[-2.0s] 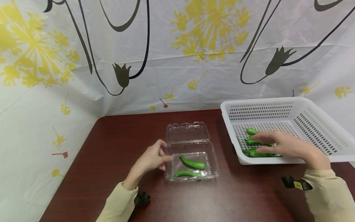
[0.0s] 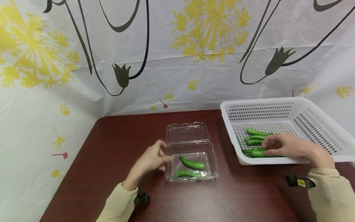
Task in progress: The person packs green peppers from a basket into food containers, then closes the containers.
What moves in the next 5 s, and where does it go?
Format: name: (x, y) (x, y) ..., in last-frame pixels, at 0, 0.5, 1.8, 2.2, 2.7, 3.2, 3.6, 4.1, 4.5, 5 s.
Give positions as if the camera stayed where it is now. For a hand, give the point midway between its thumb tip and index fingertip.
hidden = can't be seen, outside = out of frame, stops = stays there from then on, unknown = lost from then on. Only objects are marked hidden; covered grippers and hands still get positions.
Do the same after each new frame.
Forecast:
green pepper with thin stem: (260, 154) (260, 152) (261, 143) (261, 140) (260, 139) (259, 137) (258, 136) (258, 135) (255, 134) (253, 132)
right hand: (265, 152) (266, 152) (268, 146) (268, 143) (268, 143) (267, 141) (266, 140) (266, 139) (264, 139) (261, 136)

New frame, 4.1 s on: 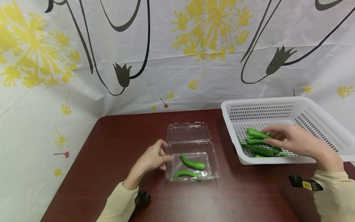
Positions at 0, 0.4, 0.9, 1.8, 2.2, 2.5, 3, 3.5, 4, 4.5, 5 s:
green pepper with thin stem: (258, 134) (256, 133) (254, 131) (245, 133) (241, 133) (239, 134) (234, 137) (231, 138) (227, 140) (223, 140) (219, 143)
right hand: (267, 138) (265, 138) (262, 136) (253, 137) (250, 138) (247, 140) (243, 141) (239, 142) (235, 144) (231, 144) (226, 146)

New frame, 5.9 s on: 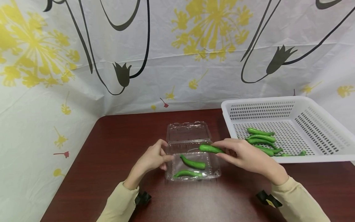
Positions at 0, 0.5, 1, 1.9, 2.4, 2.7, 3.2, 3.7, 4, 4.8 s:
green pepper with thin stem: (211, 149) (207, 153) (203, 157) (198, 166) (196, 167) (194, 170) (193, 171) stops
right hand: (218, 151) (213, 156) (209, 160) (204, 168) (202, 168) stops

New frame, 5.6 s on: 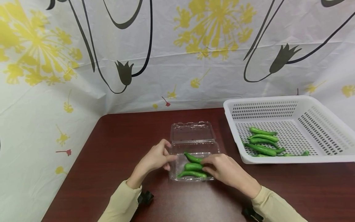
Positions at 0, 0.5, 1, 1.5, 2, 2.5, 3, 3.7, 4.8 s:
right hand: (205, 168) (206, 168) (207, 169) (208, 159) (213, 152) (216, 149) (224, 145) (235, 142) (247, 136)

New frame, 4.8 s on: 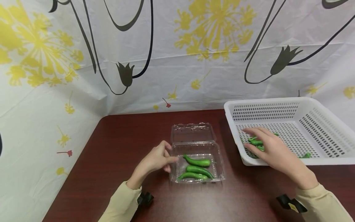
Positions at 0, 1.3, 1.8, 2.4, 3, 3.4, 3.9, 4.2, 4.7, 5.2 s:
long curved green pepper: (254, 148) (254, 148) (254, 148) (254, 148) (254, 148) (260, 151) (261, 152) (260, 153) stops
right hand: (247, 138) (255, 141) (259, 141) (263, 141) (265, 145) (266, 148) (268, 151) (267, 151) (268, 153) (268, 157)

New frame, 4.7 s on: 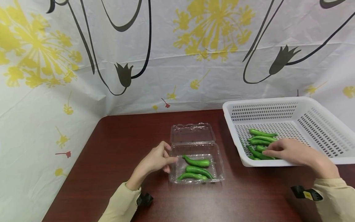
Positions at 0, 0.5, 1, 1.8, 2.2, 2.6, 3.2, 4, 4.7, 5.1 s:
long curved green pepper: (260, 155) (259, 155) (259, 154) (260, 142) (261, 137) (261, 134) (260, 132) (256, 131) (249, 132) (245, 133)
right hand: (267, 153) (267, 157) (267, 156) (266, 144) (271, 141) (271, 138) (272, 136) (268, 135) (260, 136) (257, 136)

